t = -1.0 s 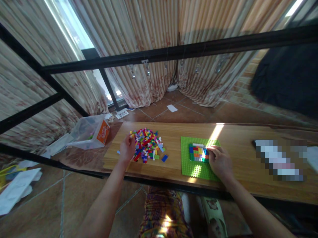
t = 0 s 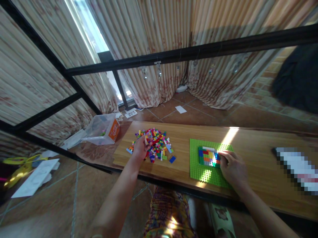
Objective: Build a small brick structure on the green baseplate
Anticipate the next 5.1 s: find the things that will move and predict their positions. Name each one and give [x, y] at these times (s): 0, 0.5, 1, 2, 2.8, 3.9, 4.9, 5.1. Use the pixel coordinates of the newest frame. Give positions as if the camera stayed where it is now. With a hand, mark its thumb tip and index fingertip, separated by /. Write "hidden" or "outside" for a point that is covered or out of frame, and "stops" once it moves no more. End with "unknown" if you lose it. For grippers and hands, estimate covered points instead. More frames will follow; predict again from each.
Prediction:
small blue brick: hidden hidden hidden hidden [173, 152] [185, 167] [181, 162] [181, 161]
left hand: [146, 135]/[150, 136] [152, 137]/[153, 134] [138, 138]/[138, 136] [137, 134]/[139, 136] [175, 149]/[173, 153] [186, 167]/[186, 164] [185, 173]/[184, 165] [189, 167]/[186, 165]

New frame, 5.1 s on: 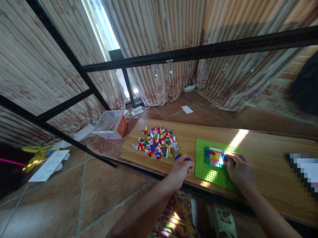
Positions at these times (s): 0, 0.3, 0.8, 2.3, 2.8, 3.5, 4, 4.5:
small blue brick: [188, 159] [185, 158] [189, 169] [187, 158] [183, 155] [181, 151] stops
long yellow brick: hidden hidden [187, 172] [176, 163] [176, 156] stops
red brick: hidden hidden hidden hidden hidden hidden [157, 142] [167, 152]
left hand: [195, 165]/[192, 163] [193, 158]/[190, 163] [190, 162]/[194, 165] [178, 168]/[178, 156] [177, 161]/[177, 149] [154, 143]/[153, 139] [158, 144]/[160, 141] [167, 153]/[170, 151]
right hand: [229, 158]/[225, 156] [229, 158]/[226, 156] [236, 157]/[232, 154] [186, 161]/[184, 153] [182, 159]/[181, 151] [180, 160]/[178, 156] [173, 156]/[171, 152] [170, 154]/[167, 151]

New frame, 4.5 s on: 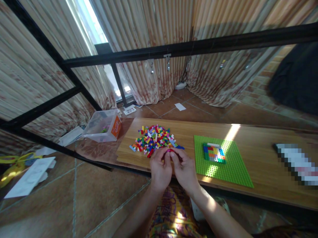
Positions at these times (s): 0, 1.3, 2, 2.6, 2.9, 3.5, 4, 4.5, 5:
red brick: [169, 151] [187, 151] [184, 152] stops
lime green brick: hidden hidden hidden hidden hidden hidden hidden [165, 147] [170, 170]
light blue brick: hidden hidden hidden hidden hidden hidden hidden [169, 148] [173, 165]
left hand: [169, 153]/[172, 150] [150, 143]/[152, 141] [152, 139]/[153, 134] [150, 138]/[152, 135] [151, 136]/[152, 136] [155, 138]/[156, 132] [153, 137]/[152, 131] [166, 150]/[166, 146] [172, 163]/[175, 163]
right hand: [173, 154]/[169, 150] [187, 153]/[186, 152] [185, 154]/[183, 152] [187, 156]/[185, 155] [187, 157]/[185, 155] [187, 158]/[185, 156] [187, 158]/[185, 156] [169, 152]/[164, 143] [175, 167]/[169, 161]

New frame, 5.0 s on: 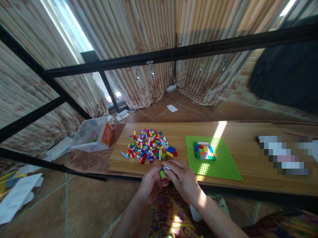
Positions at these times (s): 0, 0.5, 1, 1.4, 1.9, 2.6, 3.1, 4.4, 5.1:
lime green brick: [162, 174] [170, 179] [168, 180] hidden hidden [148, 169] [166, 168] hidden hidden
light blue brick: [165, 169] [175, 174] [172, 173] [146, 176] [147, 171] [147, 165] hidden [179, 149] hidden
lime green brick: hidden hidden [164, 156] [164, 156] [164, 156] [162, 157] hidden [168, 145] [168, 145]
left hand: [164, 166]/[167, 166] [168, 165]/[170, 168] [168, 166]/[172, 179] [148, 169]/[148, 173] [145, 165]/[146, 167] [146, 162]/[152, 162] [161, 159]/[173, 160] [174, 163]/[171, 155] [161, 160]/[164, 158]
right hand: [167, 171]/[161, 164] [173, 166]/[165, 165] [177, 163]/[170, 162] [162, 155]/[162, 158] [167, 153]/[166, 152] [162, 159]/[162, 157] [167, 171]/[162, 163] [178, 152]/[177, 146] [167, 148]/[166, 144]

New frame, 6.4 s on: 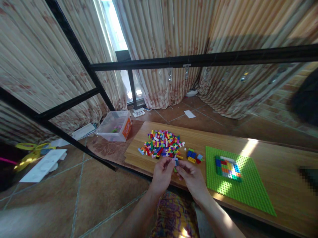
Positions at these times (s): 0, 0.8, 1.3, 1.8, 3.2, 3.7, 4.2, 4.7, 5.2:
pale blue-grey brick: [176, 162] [174, 160] [178, 159] [178, 165] [167, 155] [172, 159] [179, 166] [179, 161] hidden
left hand: [176, 161]/[176, 164] [170, 154]/[171, 161] [171, 161]/[172, 163] [177, 164]/[176, 170] [166, 148]/[170, 145] [173, 158]/[172, 162] [157, 140]/[159, 139] [160, 161]/[158, 159] [161, 167]/[161, 164]
right hand: [175, 167]/[173, 163] [174, 164]/[172, 163] [179, 163]/[178, 162] [178, 163]/[176, 166] [169, 156]/[166, 154] [172, 161]/[169, 158] [179, 168]/[177, 166] [180, 163]/[178, 158] [175, 164]/[172, 162]

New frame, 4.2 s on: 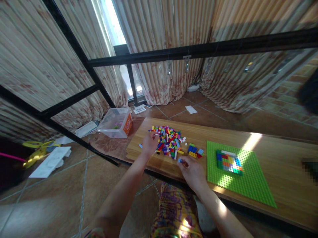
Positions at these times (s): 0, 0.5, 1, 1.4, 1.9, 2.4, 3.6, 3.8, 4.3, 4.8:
small yellow brick: hidden hidden [162, 158] [171, 161] [172, 163] [172, 164] hidden hidden hidden hidden
left hand: [158, 135]/[159, 134] [161, 156]/[159, 154] [162, 161]/[162, 158] [175, 164]/[172, 163] [174, 164]/[172, 163] [172, 165]/[170, 165] [161, 138]/[163, 138] [160, 138]/[162, 137] [184, 160]/[184, 157] [192, 168]/[192, 162]
right hand: [179, 162]/[178, 161] [181, 158]/[178, 152] [176, 158]/[173, 156] [173, 160]/[170, 161] [176, 161]/[174, 160] [172, 162]/[171, 167] [175, 144]/[172, 145] [178, 146]/[175, 146] [181, 156]/[179, 153] [201, 170]/[196, 164]

